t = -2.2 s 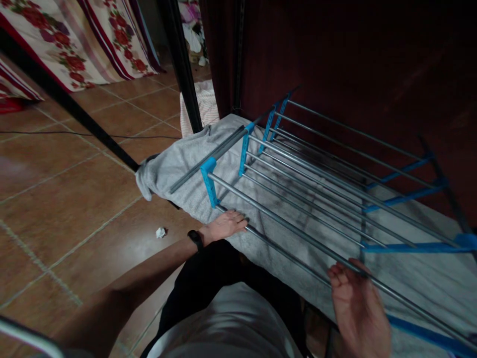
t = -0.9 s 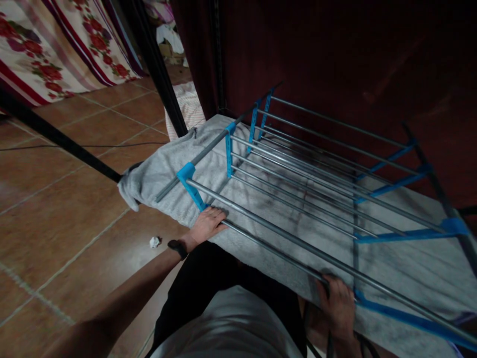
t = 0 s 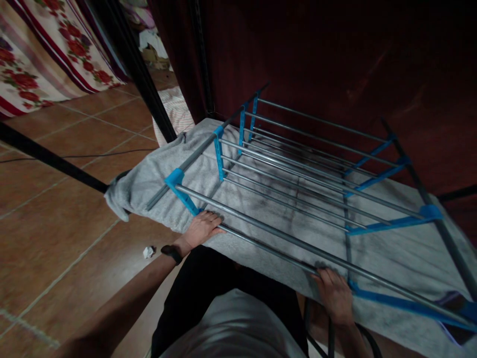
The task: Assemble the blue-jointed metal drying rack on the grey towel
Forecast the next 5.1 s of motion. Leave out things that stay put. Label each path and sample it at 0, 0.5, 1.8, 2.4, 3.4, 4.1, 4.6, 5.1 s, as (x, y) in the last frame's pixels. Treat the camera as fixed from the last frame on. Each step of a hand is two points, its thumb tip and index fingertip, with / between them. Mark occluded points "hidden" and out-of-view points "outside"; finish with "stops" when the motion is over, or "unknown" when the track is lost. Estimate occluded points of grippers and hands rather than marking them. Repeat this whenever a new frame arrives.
left hand: (224, 230)/(218, 226) (224, 232)/(220, 227) (225, 233)/(219, 227) (225, 232)/(219, 229) (224, 232)/(221, 228) (221, 231)/(220, 223) (218, 230)/(221, 222) (200, 234)/(207, 224)
right hand: (313, 278)/(315, 275) (318, 282)/(325, 277) (313, 282)/(317, 272) (311, 278)/(313, 273) (300, 272)/(299, 265) (300, 271)/(300, 265) (298, 271)/(299, 265) (297, 270)/(299, 263)

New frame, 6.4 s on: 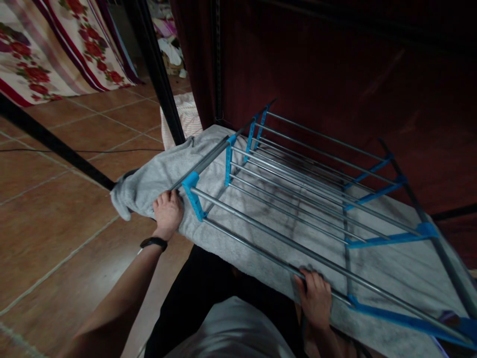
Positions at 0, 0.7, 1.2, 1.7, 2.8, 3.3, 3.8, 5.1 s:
loose silver metal rod: (198, 167) (198, 168) (198, 169) (198, 172) (195, 166) (187, 199) (198, 220) (238, 243)
left hand: (179, 202)/(175, 192) (177, 199)/(171, 196) (178, 200)/(175, 198) (180, 203)/(175, 199) (199, 230)/(199, 235) (216, 236)/(217, 252) (249, 248)/(248, 255) (283, 264)/(280, 276)
right hand: (296, 280)/(300, 272) (296, 280)/(300, 273) (297, 281)/(299, 272) (296, 280)/(299, 272) (298, 280)/(299, 274) (298, 280)/(300, 274) (298, 280)/(300, 274) (305, 284)/(299, 270)

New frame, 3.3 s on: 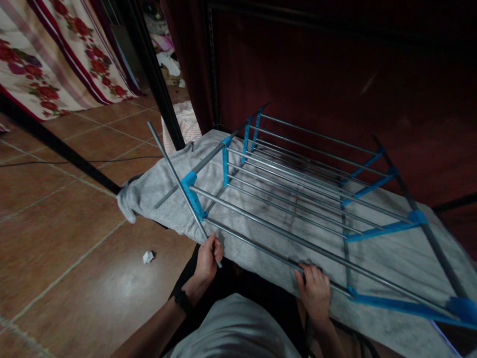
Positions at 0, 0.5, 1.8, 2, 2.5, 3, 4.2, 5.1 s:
loose silver metal rod: (186, 197) (197, 216) (235, 239) (245, 243) (257, 245) (258, 245) (255, 248) (253, 244)
left hand: (215, 233)/(217, 248) (247, 243)/(247, 250) (280, 257)/(279, 269) (261, 250)/(261, 256) (229, 239)/(239, 235) (234, 241)/(245, 237) (233, 245)/(243, 242) (229, 234)/(230, 232)
right hand: (297, 273)/(299, 268) (297, 274)/(299, 268) (303, 276)/(297, 264) (318, 280)/(312, 267) (328, 282)/(330, 272) (328, 277)/(333, 270) (328, 283)/(323, 275) (319, 280)/(317, 275)

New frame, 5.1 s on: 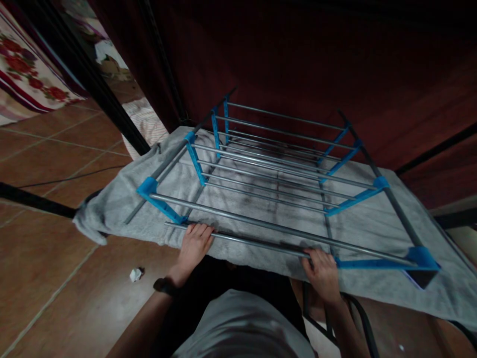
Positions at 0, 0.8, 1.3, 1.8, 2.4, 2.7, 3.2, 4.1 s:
loose silver metal rod: (240, 240) (242, 238) (246, 238) (250, 238) (254, 238) stops
left hand: (213, 235)/(214, 233) (215, 228)/(214, 229) (218, 227)/(216, 229) (223, 227)/(221, 230) (223, 227)/(220, 230) (212, 223)/(209, 227) (218, 224)/(215, 228) (213, 222)/(210, 225)
right hand: (306, 259)/(304, 254) (301, 258)/(301, 255) (302, 257)/(306, 250) (303, 255)/(310, 248) (305, 258)/(306, 248) (306, 257)/(306, 248) (311, 260)/(314, 247) (308, 260)/(312, 248)

